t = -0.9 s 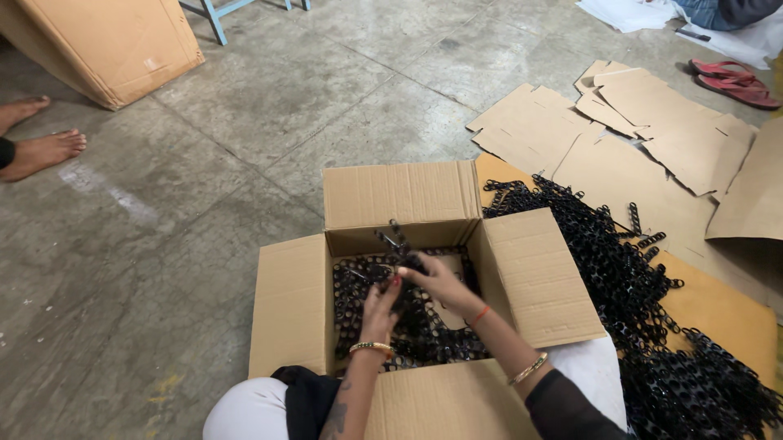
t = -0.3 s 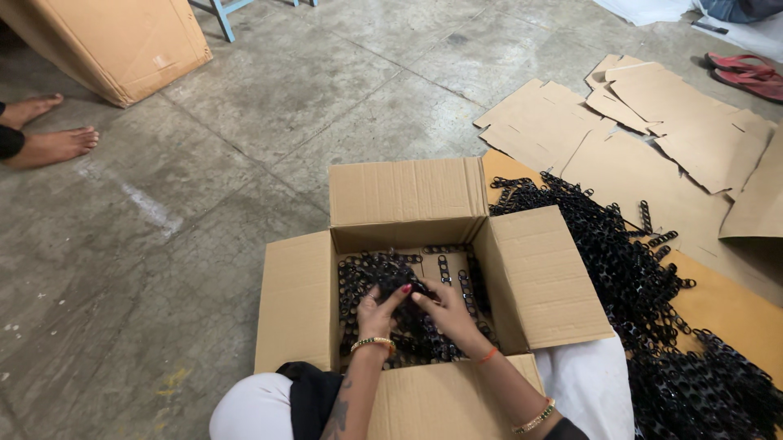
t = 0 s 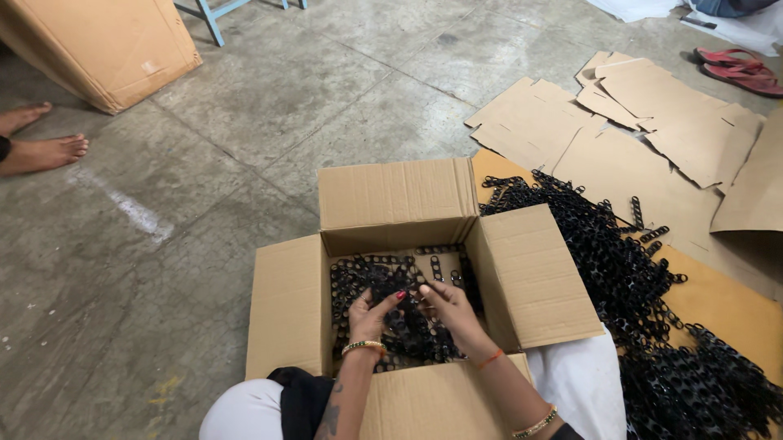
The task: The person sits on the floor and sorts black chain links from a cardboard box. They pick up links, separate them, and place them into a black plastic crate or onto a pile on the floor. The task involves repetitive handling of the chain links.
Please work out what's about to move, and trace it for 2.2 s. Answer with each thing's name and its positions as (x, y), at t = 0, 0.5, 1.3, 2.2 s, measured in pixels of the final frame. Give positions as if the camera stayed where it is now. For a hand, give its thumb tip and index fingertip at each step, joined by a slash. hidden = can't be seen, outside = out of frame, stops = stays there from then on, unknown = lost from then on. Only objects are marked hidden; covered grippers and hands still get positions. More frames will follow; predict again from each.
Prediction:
bunch of black chain links: (391, 299) (388, 291) (399, 301) (399, 314)
left hand: (400, 296)/(391, 285) (396, 293)/(392, 286) (386, 286)/(394, 277) (402, 289)/(412, 300)
right hand: (425, 288)/(416, 292) (511, 245)/(504, 235) (407, 307)/(411, 281) (449, 274)/(449, 264)

